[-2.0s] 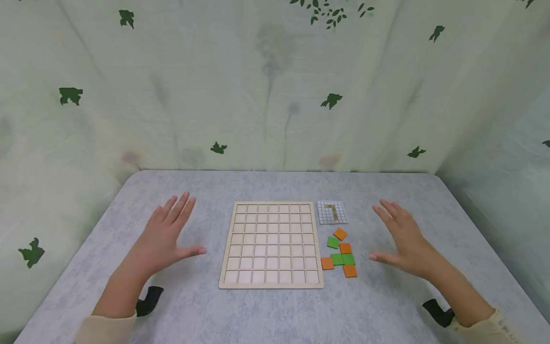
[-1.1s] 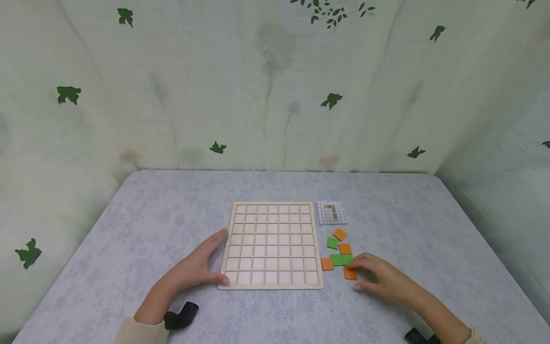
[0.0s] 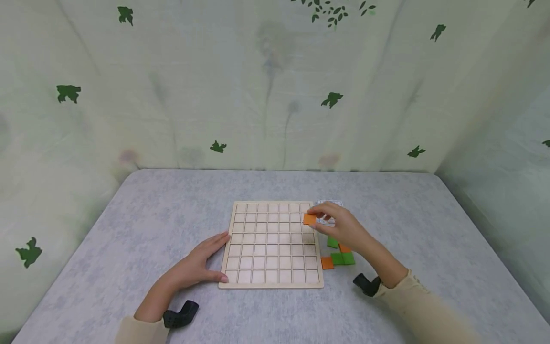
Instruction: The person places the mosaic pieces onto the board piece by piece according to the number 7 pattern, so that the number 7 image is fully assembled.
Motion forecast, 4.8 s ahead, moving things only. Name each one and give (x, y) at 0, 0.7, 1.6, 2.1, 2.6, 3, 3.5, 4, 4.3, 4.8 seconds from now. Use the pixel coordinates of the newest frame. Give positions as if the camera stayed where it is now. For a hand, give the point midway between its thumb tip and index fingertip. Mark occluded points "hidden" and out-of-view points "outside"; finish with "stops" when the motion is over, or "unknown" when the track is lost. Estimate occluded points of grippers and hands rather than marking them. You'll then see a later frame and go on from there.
orange square mosaic tile: (309, 220) (264, 208) (262, 217) stops
green square mosaic tile: (333, 243) (333, 243) (333, 243) (333, 243) (333, 243) (333, 243) (332, 242) (320, 221) (298, 204) (274, 209)
right hand: (300, 220) (257, 208) (252, 217) (263, 207) (307, 221) (321, 237) (322, 244) (310, 222) (289, 205) (265, 209)

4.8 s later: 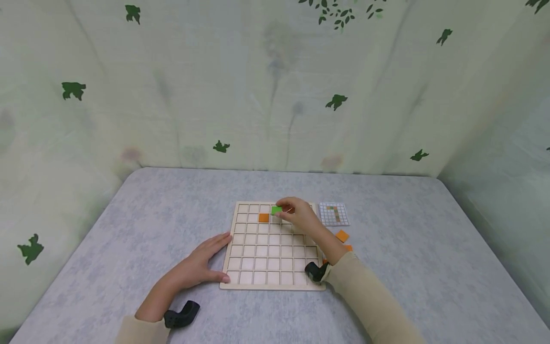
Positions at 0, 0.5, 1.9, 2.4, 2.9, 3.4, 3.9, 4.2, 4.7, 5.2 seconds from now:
orange square mosaic tile: (342, 236) (342, 236) hidden (342, 235) (337, 228) (301, 204) (287, 214) stops
right hand: (268, 210) (267, 217) (323, 224) (333, 235) (328, 228) (293, 204) (279, 213) (278, 217) (280, 211) (309, 219)

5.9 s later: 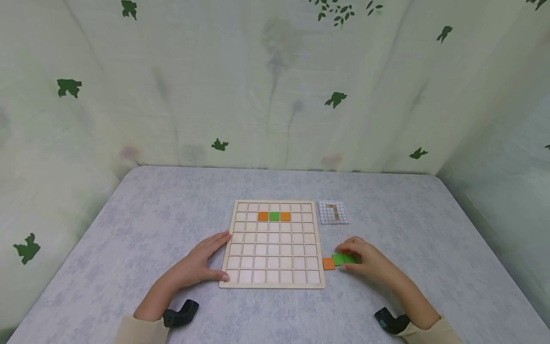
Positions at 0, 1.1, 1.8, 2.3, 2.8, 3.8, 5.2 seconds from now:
green square mosaic tile: (339, 259) (297, 211) (287, 226) stops
orange square mosaic tile: (328, 264) (328, 264) (328, 264) (328, 264) (328, 264) (326, 251) (285, 237)
right hand: (329, 259) (288, 212) (276, 226) (278, 221) (308, 233) (317, 251) (277, 238)

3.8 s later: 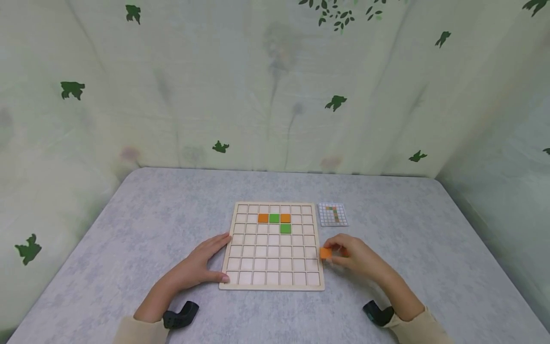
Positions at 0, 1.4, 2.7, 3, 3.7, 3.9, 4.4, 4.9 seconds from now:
orange square mosaic tile: (326, 253) (286, 239) stops
green square mosaic tile: (348, 262) (348, 262) (348, 262) (348, 264) (334, 255) (315, 249) (289, 250) (285, 251)
right hand: (317, 254) (277, 240) (334, 257) (336, 266) (322, 256) (304, 250) (277, 251) (274, 252)

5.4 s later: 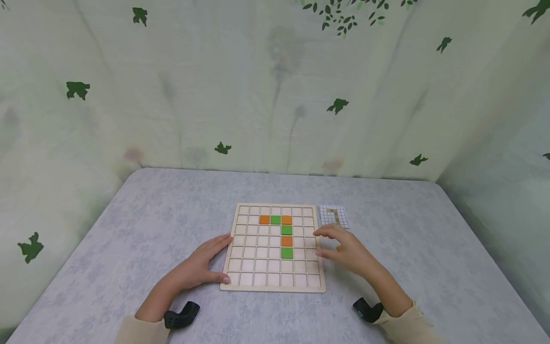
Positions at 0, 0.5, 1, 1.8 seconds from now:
orange square mosaic tile: (345, 251) (344, 250) (343, 252) (296, 257)
right hand: (307, 244) (333, 251) (336, 254) (288, 256)

